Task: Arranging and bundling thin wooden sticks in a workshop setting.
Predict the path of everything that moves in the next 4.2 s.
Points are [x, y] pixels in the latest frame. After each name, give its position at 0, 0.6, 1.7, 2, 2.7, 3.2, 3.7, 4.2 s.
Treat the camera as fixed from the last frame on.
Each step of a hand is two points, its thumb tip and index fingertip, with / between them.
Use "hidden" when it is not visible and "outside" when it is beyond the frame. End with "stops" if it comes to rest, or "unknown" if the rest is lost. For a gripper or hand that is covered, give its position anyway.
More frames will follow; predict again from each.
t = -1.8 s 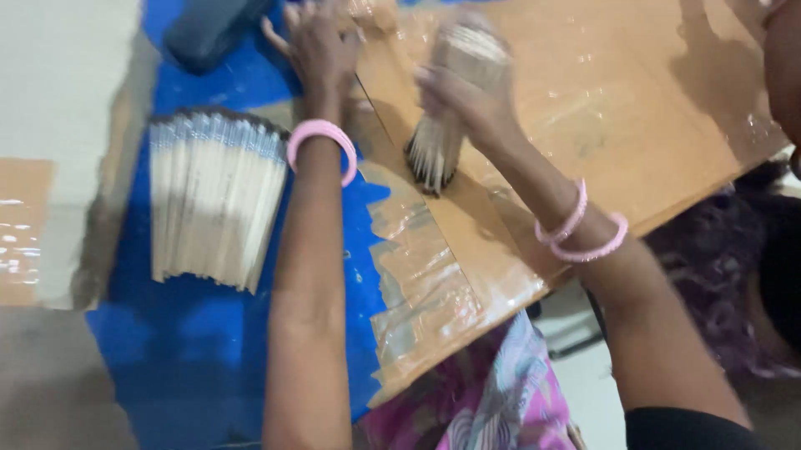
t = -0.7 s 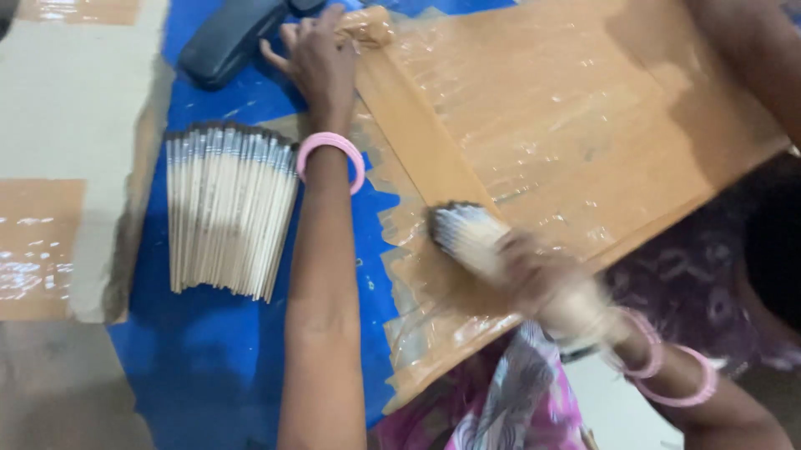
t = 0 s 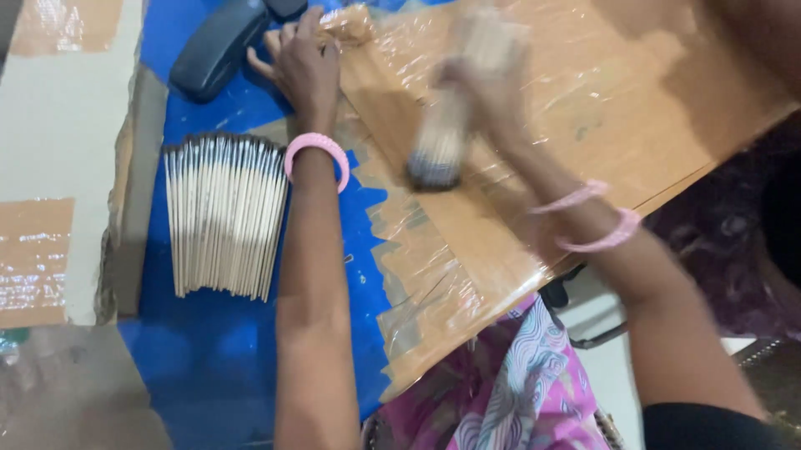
bundle of wooden-handled paintbrushes: [461, 103] [554, 233] [352, 26] [501, 249] [347, 50] [637, 321] [580, 220] [527, 229]
small crumpled roll of brown tape with unrolled strip: [347, 24] [349, 37] [320, 25] [338, 26] [331, 20] [326, 15] [334, 40] [334, 37]
left hand: [335, 45]/[318, 11] [335, 46]/[318, 10] [318, 36]/[311, 10] [326, 36]/[309, 1] [325, 43]/[309, 8] [318, 48]/[299, 16] [322, 54]/[305, 21] [320, 47]/[302, 26]
right hand: [458, 88]/[448, 76] [542, 248]/[538, 231] [324, 9]/outside [463, 214]/[460, 206] [305, 3]/outside [594, 364]/[606, 347] [549, 241]/[563, 232] [487, 221]/[496, 212]

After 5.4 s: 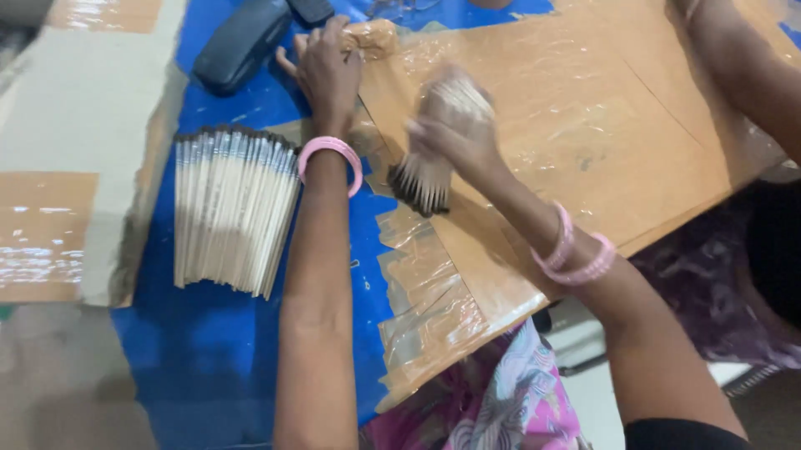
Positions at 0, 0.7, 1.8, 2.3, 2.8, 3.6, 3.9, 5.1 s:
bundle of wooden-handled paintbrushes: [438, 144] [686, 339] [449, 140] [547, 326] [544, 151] [553, 104] stops
bundle of wooden-handled paintbrushes: [232, 210] [232, 210] [232, 210] [232, 210] [232, 210] [232, 210] [232, 210] [243, 158]
small crumpled roll of brown tape with unrolled strip: [370, 36] [363, 47] [376, 51] [383, 56] [381, 58] [428, 63] stops
left hand: [357, 57]/[345, 27] [351, 61]/[336, 39] [362, 63]/[348, 34] [371, 63]/[359, 33] [366, 74]/[358, 39] [235, 23]/outside [218, 143]/[134, 105] [278, 194]/[237, 163]
right hand: [427, 126]/[435, 110] [625, 388]/[643, 365] [428, 120]/[432, 97] [503, 261]/[509, 251] [518, 176]/[520, 143] [480, 136]/[475, 81] [485, 137]/[476, 94] [494, 133]/[487, 113]

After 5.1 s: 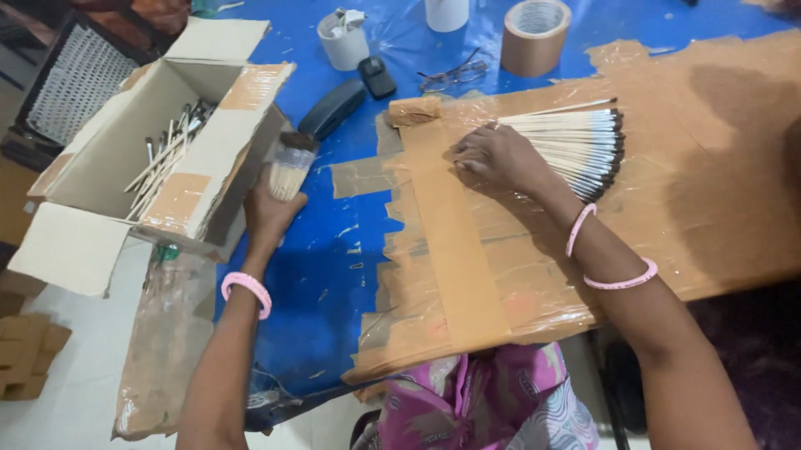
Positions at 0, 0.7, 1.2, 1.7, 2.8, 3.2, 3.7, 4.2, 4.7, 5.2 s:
bundle of wooden-handled paintbrushes: [289, 169] [433, 190] [478, 154] [488, 155] [408, 134] [433, 230] [464, 201] [444, 229] [372, 222] [369, 239]
small crumpled roll of brown tape with unrolled strip: [414, 110] [414, 110] [414, 110] [414, 110] [412, 101] [393, 103] [390, 105] [386, 103] [391, 103] [392, 106]
left hand: [303, 195]/[284, 171] [425, 183]/[440, 202] [491, 194]/[489, 160] [458, 170]/[465, 134] [411, 113]/[408, 90] [398, 109]/[394, 87] [396, 115]/[391, 91] [387, 112]/[385, 90] [392, 113]/[387, 90] [394, 116]/[389, 93]
right hand: [466, 165]/[462, 149] [438, 207]/[435, 177] [447, 145]/[461, 125] [454, 134]/[472, 129] [390, 100]/[399, 87] [426, 190]/[427, 194] [438, 195]/[446, 196] [427, 199]/[433, 198] [396, 223]/[396, 215] [357, 257]/[353, 220]

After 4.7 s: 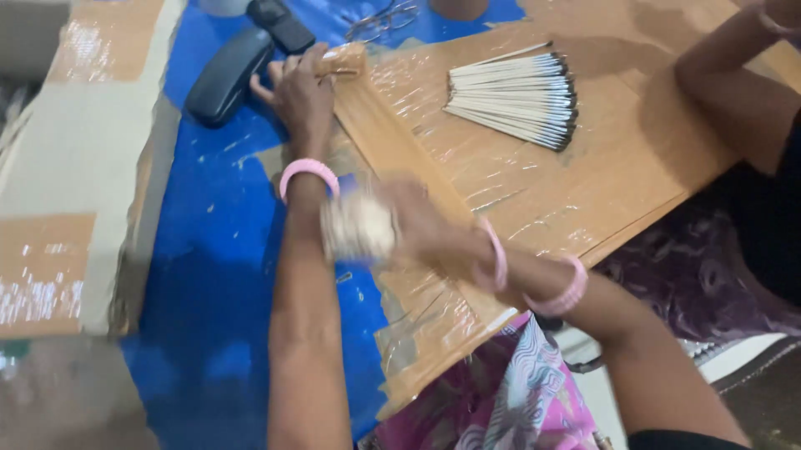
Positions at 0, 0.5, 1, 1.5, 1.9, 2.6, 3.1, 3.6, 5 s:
bundle of wooden-handled paintbrushes: [369, 225] [379, 249] [374, 243] [550, 223] [581, 264] [451, 140] [396, 152] [458, 168] [368, 98]
right hand: [412, 219]/[402, 209] [380, 275]/[362, 230] [402, 264]/[385, 230] [517, 241]/[538, 230] [561, 303]/[567, 287] [449, 99]/[457, 83] [378, 135]/[383, 111] [423, 170]/[436, 145] [342, 56]/[354, 43]

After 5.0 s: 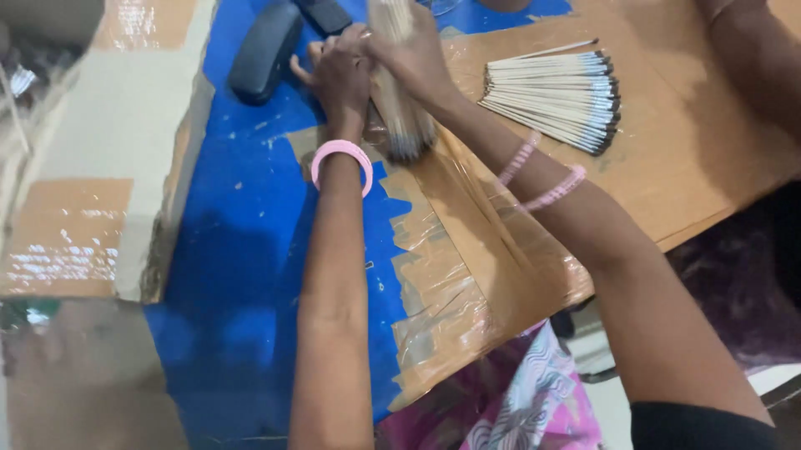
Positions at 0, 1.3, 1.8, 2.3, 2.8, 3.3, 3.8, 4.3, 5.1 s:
bundle of wooden-handled paintbrushes: [398, 81] [594, 272] [400, 46] [644, 324] [355, 112] [272, 208] stops
small crumpled roll of brown tape with unrolled strip: hidden hidden [370, 30] [382, 39] [391, 40] [403, 49] [433, 95] [440, 118] [498, 205]
right hand: [377, 35]/[390, 22] [527, 284]/[544, 264] outside/[391, 2] [609, 339]/[630, 329] [311, 129]/[310, 117] [378, 177]/[370, 164] [466, 118]/[459, 95] [476, 121]/[470, 104] [534, 222]/[537, 211]

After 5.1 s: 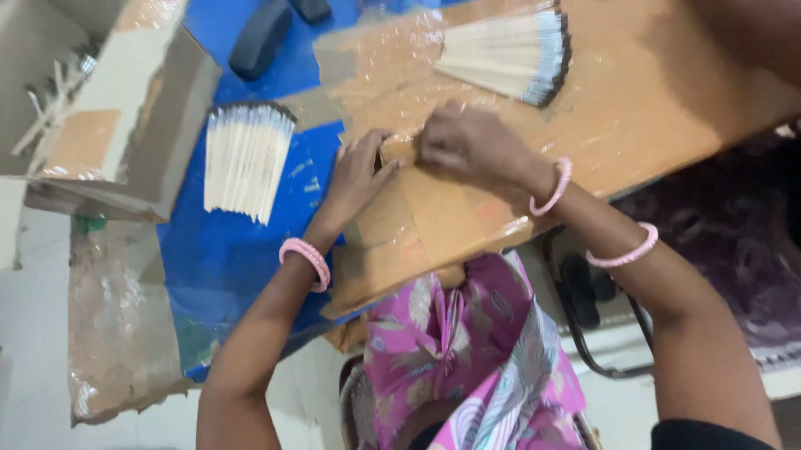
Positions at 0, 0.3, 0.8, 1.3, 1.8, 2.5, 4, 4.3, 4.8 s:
small crumpled roll of brown tape with unrolled strip: [400, 148] [417, 173] [434, 183] [367, 122] [366, 76] [364, 11] [366, 16] stops
left hand: [402, 163]/[391, 135] [422, 197]/[411, 164] [424, 202]/[421, 167] [377, 139]/[370, 120] [371, 84]/[356, 61] [371, 33]/outside [371, 35]/[354, 6] stops
right hand: [424, 159]/[431, 150] [433, 193]/[437, 175] [461, 282]/[468, 275] [464, 352]/[449, 332] [493, 390]/[470, 367] [500, 333]/[483, 310] [412, 80]/[413, 73] [423, 58]/[425, 54] [420, 62]/[419, 58]

